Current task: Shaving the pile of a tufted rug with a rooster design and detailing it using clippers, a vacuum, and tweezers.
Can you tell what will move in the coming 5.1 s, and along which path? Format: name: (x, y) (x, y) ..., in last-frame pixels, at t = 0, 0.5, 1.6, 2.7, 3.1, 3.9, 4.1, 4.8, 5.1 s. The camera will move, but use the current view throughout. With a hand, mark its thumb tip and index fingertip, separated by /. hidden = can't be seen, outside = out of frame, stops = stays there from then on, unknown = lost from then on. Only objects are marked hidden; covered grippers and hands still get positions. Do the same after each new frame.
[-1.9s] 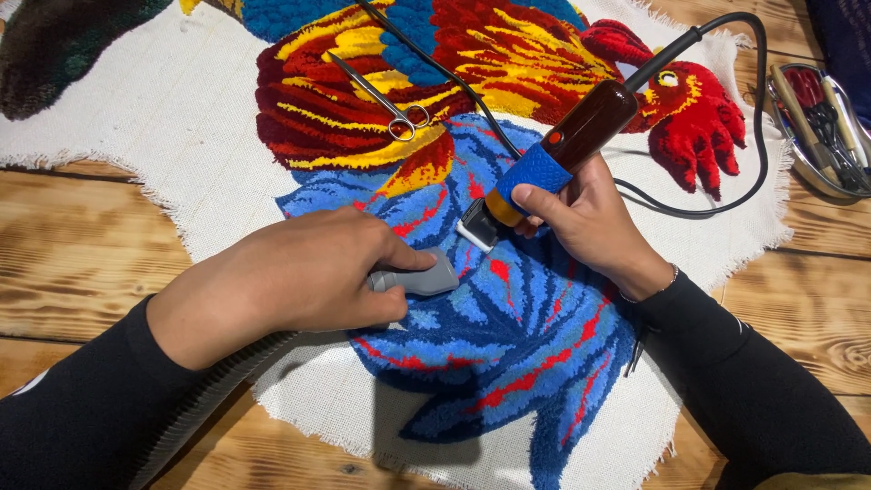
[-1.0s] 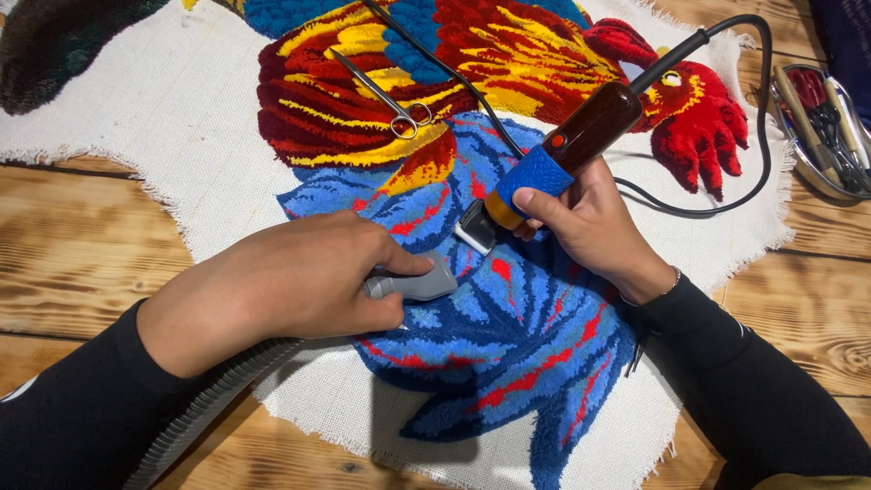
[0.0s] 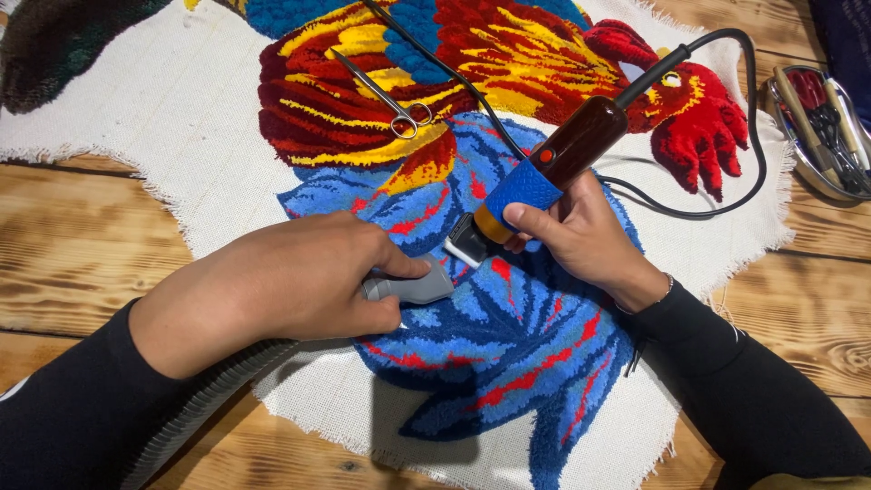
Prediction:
maroon electric clippers with blue grip tape: (540, 178) (544, 181) (539, 185) (622, 126) (627, 129) (636, 173) (636, 182) (621, 186) (627, 182)
gray vacuum nozzle with ribbed hose: (407, 286) (403, 290) (399, 292) (469, 243) (466, 290) (465, 237) (461, 234) (465, 237) (467, 238)
left hand: (394, 320)/(428, 269) (394, 321)/(425, 278) (389, 325)/(418, 280) (460, 263)/(484, 226) (448, 302)/(492, 276) (453, 258)/(481, 219) (449, 250)/(479, 216) (453, 256)/(489, 222) (455, 258)/(489, 223)
right hand: (512, 210)/(521, 167) (515, 214)/(522, 175) (511, 221)/(521, 180) (589, 135)/(608, 118) (593, 141)/(604, 125) (590, 190)/(611, 161) (589, 198)/(610, 178) (574, 201)/(596, 184) (587, 192)/(603, 177)

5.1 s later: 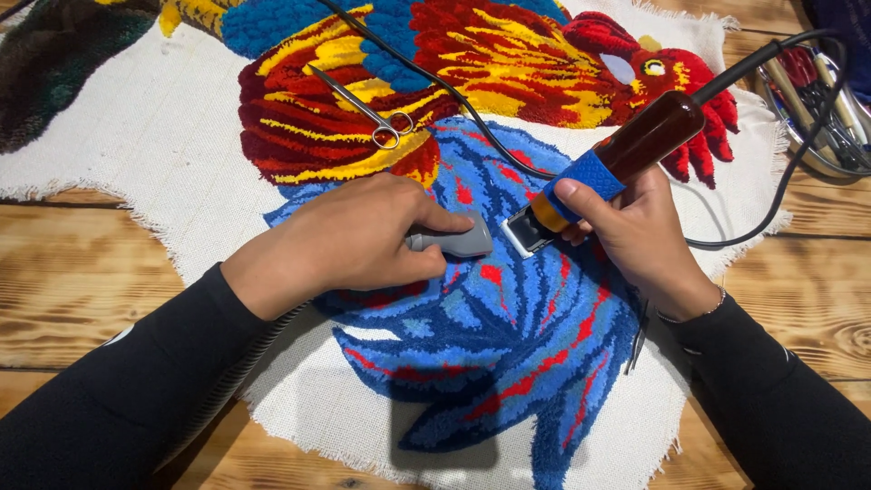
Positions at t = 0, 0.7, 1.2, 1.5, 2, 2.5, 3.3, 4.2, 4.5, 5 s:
maroon electric clippers with blue grip tape: (604, 173) (593, 177) (596, 176) (591, 179) (627, 170) (622, 211) (617, 213) (631, 209) (623, 217) (611, 219)
gray vacuum nozzle with ribbed hose: (448, 241) (451, 232) (448, 231) (448, 233) (456, 230) (465, 253) (457, 247) stops
left hand: (436, 262)/(469, 224) (435, 251)/(470, 216) (429, 248)/(464, 215) (429, 248)/(466, 216) (438, 248)/(472, 213) (450, 272)/(486, 235) (443, 263)/(475, 229) (437, 265)/(469, 231) stops
right hand: (565, 186)/(581, 169) (556, 190)/(568, 174) (555, 194)/(570, 171) (555, 195)/(563, 179) (585, 184)/(598, 174) (571, 228)/(592, 212) (579, 222)/(592, 209) (591, 216)/(607, 206) (583, 225)/(600, 209) (576, 227)/(580, 218)

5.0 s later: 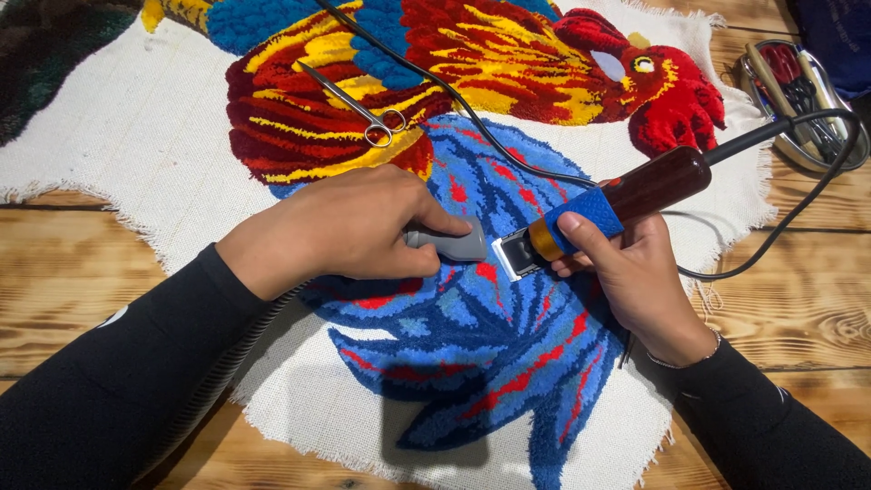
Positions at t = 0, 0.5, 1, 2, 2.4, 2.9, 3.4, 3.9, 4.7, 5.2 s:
maroon electric clippers with blue grip tape: (602, 210) (604, 203) (598, 205) (634, 250) (640, 246) (603, 195) (589, 184) (579, 187) stops
gray vacuum nozzle with ribbed hose: (444, 244) (436, 236) (440, 240) (465, 268) (461, 269) (457, 274) (454, 274) (450, 274) (444, 283) (437, 289)
left hand: (428, 259)/(459, 225) (417, 257)/(458, 217) (422, 258)/(456, 223) (446, 289)/(488, 254) (441, 292)/(479, 256) (438, 293)/(474, 261) (435, 296)/(474, 259) (430, 294)/(472, 260) (423, 304)/(470, 268) (412, 312)/(460, 276)
right hand: (567, 218)/(571, 209) (568, 213)/(583, 197) (561, 216)/(568, 209) (586, 260)/(625, 233) (588, 261)/(627, 231) (561, 227)/(584, 184) (554, 220)/(563, 189) (549, 220)/(550, 194) (547, 221)/(551, 199) (548, 214)/(553, 183)

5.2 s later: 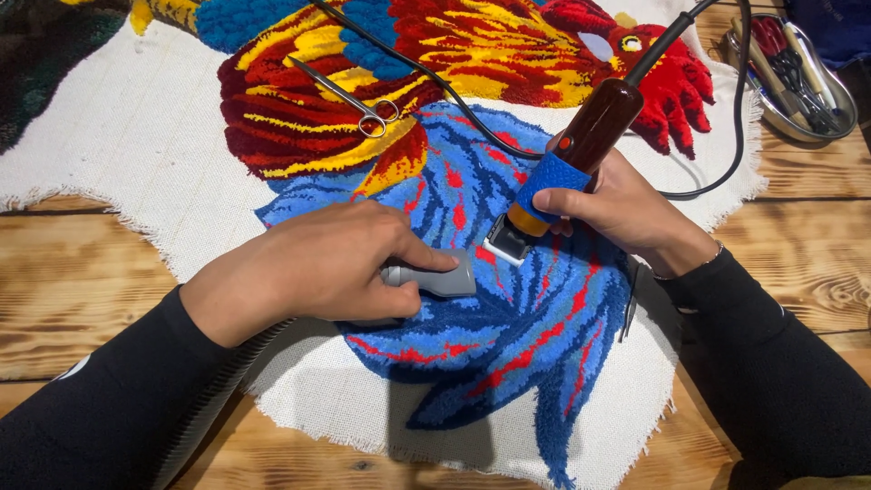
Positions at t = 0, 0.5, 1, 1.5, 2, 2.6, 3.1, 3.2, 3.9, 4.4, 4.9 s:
maroon electric clippers with blue grip tape: (566, 169) (560, 179) (575, 177) (565, 188) (572, 198) (717, 308) (693, 386) (690, 390) (679, 389) (683, 393) (676, 388)
gray vacuum nozzle with ribbed hose: (430, 278) (426, 279) (427, 280) (421, 278) (430, 275) (515, 308) (494, 297) (497, 299) (502, 317) (496, 322) (495, 328)
left hand: (407, 301)/(454, 263) (403, 300)/(448, 264) (404, 301)/(449, 265) (399, 300)/(444, 262) (407, 297)/(451, 262) (491, 327)/(531, 301) (472, 320)/(509, 283) (473, 324)/(508, 288) (481, 339)/(513, 306) (472, 348)/(507, 313) (472, 355)/(502, 320)
right hand: (539, 199)/(542, 168) (534, 210)/(536, 184) (541, 207)/(555, 168) (534, 216)/(543, 180) (540, 226)/(550, 188) (674, 319)/(695, 281) (631, 380)/(694, 351) (624, 383)/(691, 358) (616, 380)/(680, 356) (620, 382)/(686, 360) (614, 377)/(677, 356)

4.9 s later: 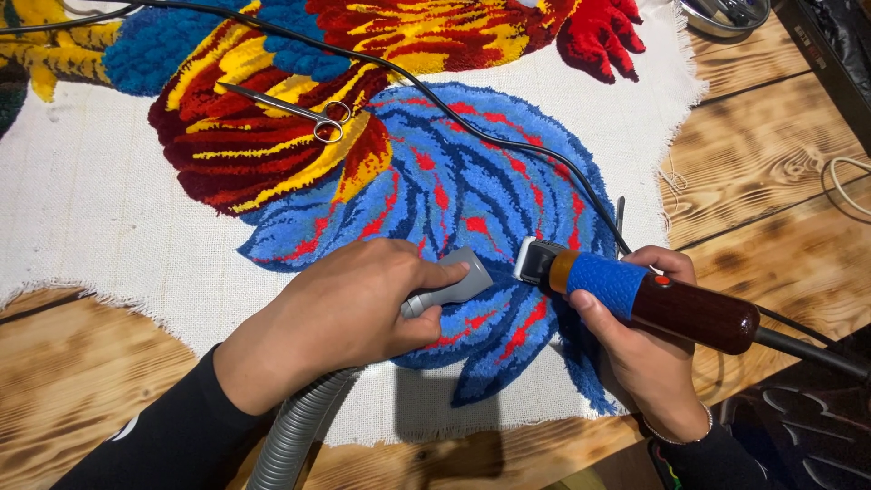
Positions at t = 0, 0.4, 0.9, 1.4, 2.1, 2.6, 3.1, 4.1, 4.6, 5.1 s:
maroon electric clippers with blue grip tape: (634, 293) (629, 287) (633, 293) (624, 286) (629, 289) (624, 284) (633, 290) (631, 278) (642, 279) (625, 274)
left hand: (433, 317)/(457, 274) (442, 322)/(465, 275) (445, 326)/(465, 273) (450, 328)/(457, 298) (437, 317)/(454, 279) (445, 319)/(455, 286) (438, 314)/(455, 281) (449, 314)/(464, 279) (444, 313)/(455, 279) (441, 314)/(458, 281)
right hand: (577, 298)/(630, 263) (573, 296)/(626, 257) (575, 299)/(627, 263) (568, 293)/(620, 255) (573, 294)/(625, 258) (566, 290)/(619, 254) (575, 293)/(629, 259) (577, 282)/(626, 250) (585, 281)/(635, 249) (571, 279)/(619, 245)

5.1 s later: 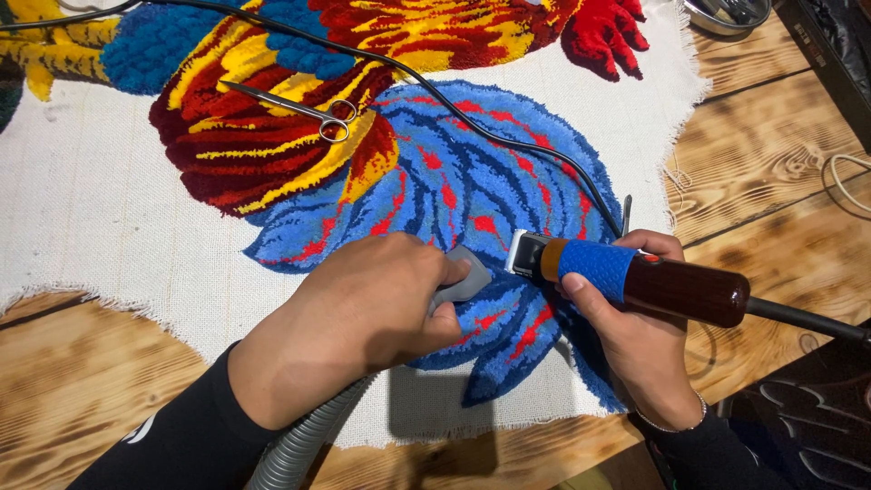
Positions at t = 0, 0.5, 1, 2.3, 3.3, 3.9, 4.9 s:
maroon electric clippers with blue grip tape: (625, 275) (633, 275) (621, 276) (620, 270) (617, 271) (617, 274) (642, 245)
left hand: (442, 319)/(458, 285) (447, 317)/(456, 286) (444, 315)/(459, 278) (439, 315)/(455, 279) (438, 314)/(452, 276) (434, 313)/(454, 277) (453, 299)/(468, 269)
right hand: (571, 281)/(619, 247) (580, 280)/(628, 245) (567, 280)/(616, 246) (564, 275)/(613, 240) (560, 277)/(609, 239) (559, 278)/(610, 243) (590, 246)/(636, 217)

